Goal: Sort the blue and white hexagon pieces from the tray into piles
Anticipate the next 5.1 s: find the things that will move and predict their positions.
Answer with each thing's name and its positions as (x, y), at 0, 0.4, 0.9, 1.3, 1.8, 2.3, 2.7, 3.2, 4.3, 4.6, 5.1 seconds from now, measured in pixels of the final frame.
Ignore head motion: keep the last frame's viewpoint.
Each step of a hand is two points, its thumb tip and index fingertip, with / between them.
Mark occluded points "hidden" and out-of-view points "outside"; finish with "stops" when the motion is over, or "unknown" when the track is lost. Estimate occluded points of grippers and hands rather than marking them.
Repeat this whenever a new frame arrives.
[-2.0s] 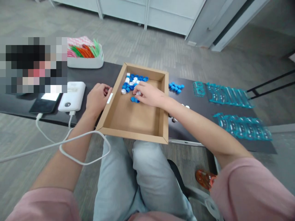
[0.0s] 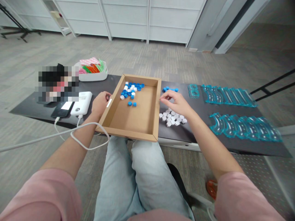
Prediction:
blue hexagon piece: (135, 104) (135, 104) (177, 90) (176, 90) (176, 90) hidden hidden hidden hidden hidden hidden
blue hexagon piece: (130, 104) (130, 104) (130, 104) (130, 104) (130, 104) (165, 91) hidden hidden hidden hidden hidden
blue hexagon piece: hidden hidden hidden hidden hidden hidden hidden hidden hidden (129, 94) (129, 106)
right hand: (159, 100)/(158, 101) (135, 105)/(132, 104) (175, 92)/(178, 92) (179, 88)/(181, 90) (131, 106)/(126, 104) (162, 93)/(164, 91) (162, 88)/(157, 85) (132, 102)/(130, 104) (158, 91)/(155, 90) (131, 96)/(127, 94) (131, 108)/(130, 105)

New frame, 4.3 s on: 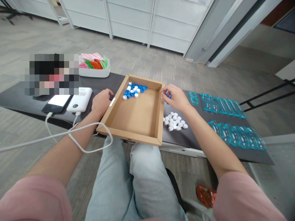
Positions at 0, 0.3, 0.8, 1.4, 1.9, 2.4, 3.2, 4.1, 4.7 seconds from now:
blue hexagon piece: hidden (132, 95) (132, 107) (180, 102) (174, 102) (170, 99) hidden hidden hidden
blue hexagon piece: hidden hidden hidden (133, 98) (133, 98) (133, 98) (132, 98) (181, 98) (178, 96)
right hand: (163, 95)/(159, 93) (133, 97)/(130, 95) (134, 109)/(133, 106) (176, 105)/(180, 102) (173, 105)/(176, 96) (163, 100)/(164, 91) (135, 98)/(133, 96) (177, 100)/(180, 98) (176, 101)/(181, 101)

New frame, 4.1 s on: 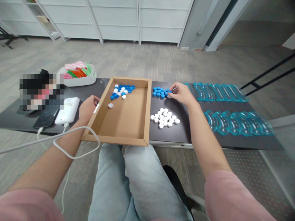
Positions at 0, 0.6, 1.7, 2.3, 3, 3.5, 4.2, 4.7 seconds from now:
blue hexagon piece: (116, 96) (116, 96) (137, 86) (170, 93) hidden hidden hidden hidden
blue hexagon piece: (112, 98) (112, 98) (112, 98) (112, 98) (112, 98) (119, 97) (129, 110) (129, 110)
blue hexagon piece: hidden hidden (115, 95) (115, 95) (115, 95) hidden hidden (136, 95)
right hand: (167, 95)/(170, 91) (166, 95)/(172, 94) (137, 90)/(134, 85) (171, 98)/(170, 90) (117, 97)/(115, 96) (121, 100)/(121, 97) (140, 103)/(139, 101) (137, 97)/(136, 97)

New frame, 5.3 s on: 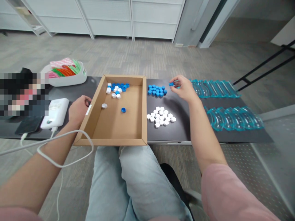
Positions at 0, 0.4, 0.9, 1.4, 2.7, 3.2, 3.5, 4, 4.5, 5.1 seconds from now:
white hexagon piece: (105, 106) (105, 106) (105, 106) (105, 106) (105, 106) (105, 106) (105, 106) (141, 86) (151, 109) hidden
blue hexagon piece: (124, 110) (124, 110) (124, 110) (124, 110) (165, 88) hidden hidden hidden hidden hidden
blue hexagon piece: (171, 85) (171, 85) (166, 90) (164, 88) hidden hidden hidden hidden hidden hidden
right hand: (169, 88)/(169, 84) (170, 89)/(168, 86) (168, 94)/(166, 89) (165, 88)/(163, 86) (166, 87)/(167, 89) (157, 84)/(156, 86) (109, 108)/(107, 103) (136, 89)/(137, 88) (152, 110)/(155, 108) (149, 96)/(151, 96)

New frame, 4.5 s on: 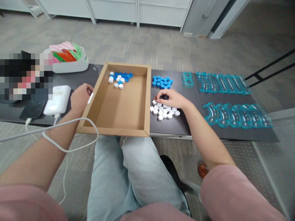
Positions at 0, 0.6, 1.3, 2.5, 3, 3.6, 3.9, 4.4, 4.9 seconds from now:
white hexagon piece: (116, 85) (116, 85) (119, 90) (157, 99) (158, 100) hidden hidden hidden hidden
white hexagon piece: (121, 86) (121, 86) (121, 86) (121, 86) (121, 86) (121, 86) (124, 86) (172, 102) hidden
right hand: (155, 102)/(158, 101) (154, 87)/(156, 87) (120, 92)/(118, 91) (160, 97)/(155, 95) (158, 96)/(155, 97) (126, 94)/(125, 92) (124, 89)/(123, 87) (171, 103)/(172, 101) (138, 87)/(137, 86)

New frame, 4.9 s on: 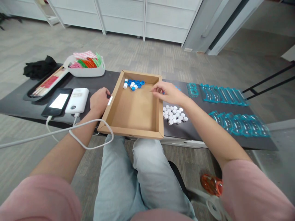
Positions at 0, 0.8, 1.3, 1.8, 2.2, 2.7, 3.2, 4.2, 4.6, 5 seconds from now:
blue hexagon piece: (133, 89) (151, 90) (181, 93) hidden hidden hidden hidden hidden hidden hidden
white hexagon piece: hidden (132, 91) (132, 91) (132, 91) (134, 91) (188, 101) (185, 112) hidden hidden hidden
white hexagon piece: hidden (127, 90) (127, 90) (127, 90) (127, 90) (127, 90) (127, 90) (140, 99) (191, 112) hidden
right hand: (152, 94)/(150, 93) (151, 93)/(150, 89) (179, 98)/(182, 91) (146, 93)/(142, 90) (135, 93)/(131, 91) (184, 104)/(190, 101) (186, 115)/(187, 109) (139, 103)/(141, 97) (189, 116)/(188, 111) (191, 112)/(187, 103)

